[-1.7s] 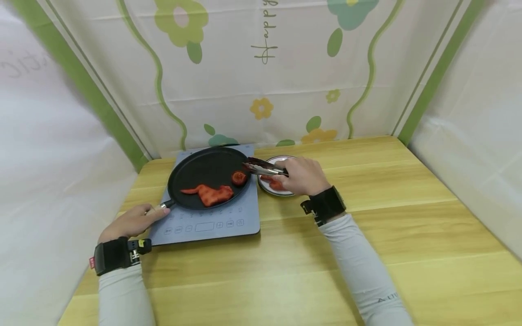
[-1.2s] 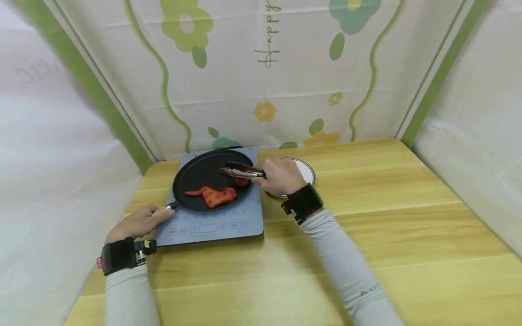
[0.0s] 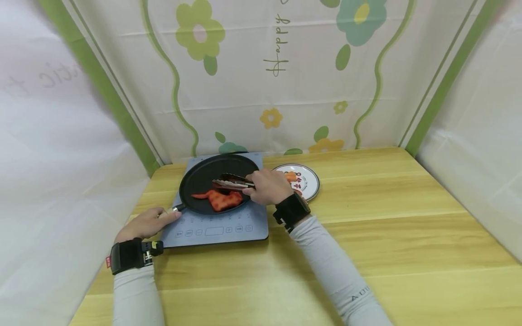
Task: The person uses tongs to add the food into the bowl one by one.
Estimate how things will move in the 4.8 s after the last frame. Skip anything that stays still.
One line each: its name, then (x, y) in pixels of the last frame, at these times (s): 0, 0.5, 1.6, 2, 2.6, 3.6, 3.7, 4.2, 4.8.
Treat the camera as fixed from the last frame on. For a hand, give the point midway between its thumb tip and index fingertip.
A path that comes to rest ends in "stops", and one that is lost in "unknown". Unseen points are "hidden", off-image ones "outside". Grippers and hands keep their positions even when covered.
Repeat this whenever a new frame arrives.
metal tongs: (236, 182) (255, 183) (312, 190) (304, 190) (304, 192) (305, 195) (305, 195) (304, 193) (302, 187)
right hand: (244, 188) (266, 193) (330, 197) (320, 199) (318, 200) (320, 202) (320, 202) (319, 201) (318, 195)

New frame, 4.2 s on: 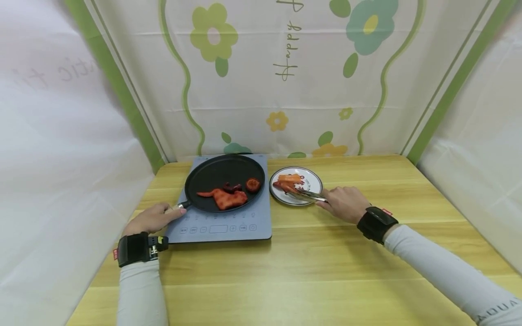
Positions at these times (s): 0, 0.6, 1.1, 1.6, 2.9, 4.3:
metal tongs: (309, 195) (308, 189) (301, 180) (290, 174) (263, 169) (270, 168)
small roasted chicken wing: (284, 185) (288, 181) (282, 174) (271, 167) (248, 165) (252, 170)
right hand: (324, 203) (324, 197) (317, 188) (305, 183) (280, 178) (285, 177)

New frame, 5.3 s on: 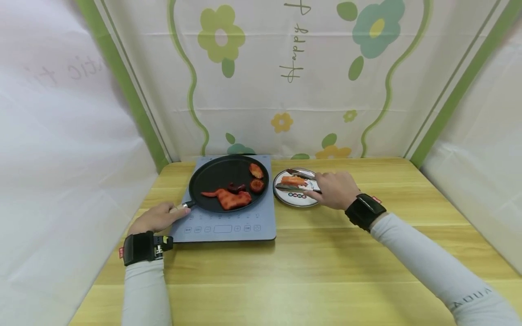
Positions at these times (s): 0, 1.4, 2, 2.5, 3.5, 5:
small roasted chicken wing: (285, 186) (285, 186) (287, 188) (287, 187) (290, 180) (278, 168)
right hand: (315, 191) (315, 197) (311, 201) (314, 203) (318, 196) (307, 184)

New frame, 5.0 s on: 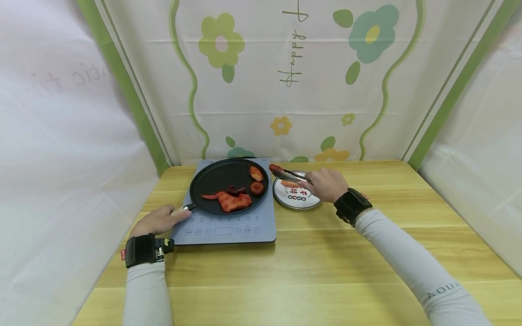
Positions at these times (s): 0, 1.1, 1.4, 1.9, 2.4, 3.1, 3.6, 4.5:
metal tongs: (294, 177) (276, 172) (268, 171) (257, 173) (251, 177) (252, 172) (259, 179) (308, 173)
small roasted chicken wing: (277, 170) (260, 166) (253, 165) (241, 167) (235, 172) (236, 178) stops
right hand: (306, 186) (289, 181) (282, 180) (270, 181) (264, 186) (266, 182) (276, 190) (325, 181)

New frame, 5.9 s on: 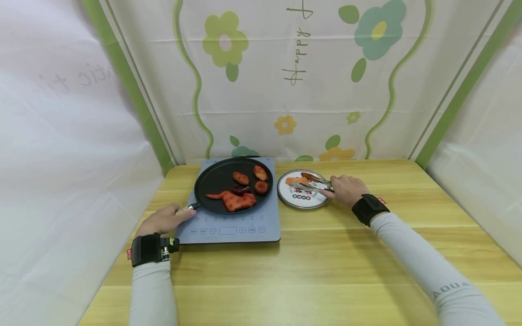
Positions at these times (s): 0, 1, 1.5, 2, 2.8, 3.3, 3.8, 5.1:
metal tongs: (314, 184) (313, 185) (313, 186) (315, 185) (315, 183) (314, 181) (311, 178) (296, 171)
orange carrot piece: (296, 181) (296, 177) (297, 178) (298, 177) (299, 174) (297, 171) (293, 168) (277, 161)
right hand: (330, 191) (328, 194) (330, 196) (331, 196) (333, 194) (331, 192) (329, 189) (314, 183)

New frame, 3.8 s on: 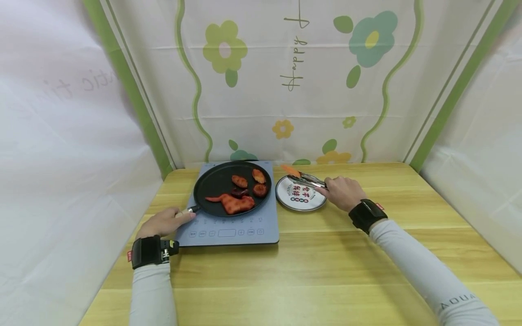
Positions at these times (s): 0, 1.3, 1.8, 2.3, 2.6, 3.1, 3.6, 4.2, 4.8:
metal tongs: (308, 180) (293, 173) (280, 172) (267, 174) (261, 174) (252, 177) (246, 179) (238, 181) (234, 183)
orange carrot piece: (291, 170) (275, 163) (260, 163) (246, 166) (240, 167) (231, 170) (224, 174) (219, 178) (219, 181)
right hand: (325, 191) (311, 185) (298, 182) (285, 183) (279, 183) (270, 185) (262, 186) (253, 189) (249, 191)

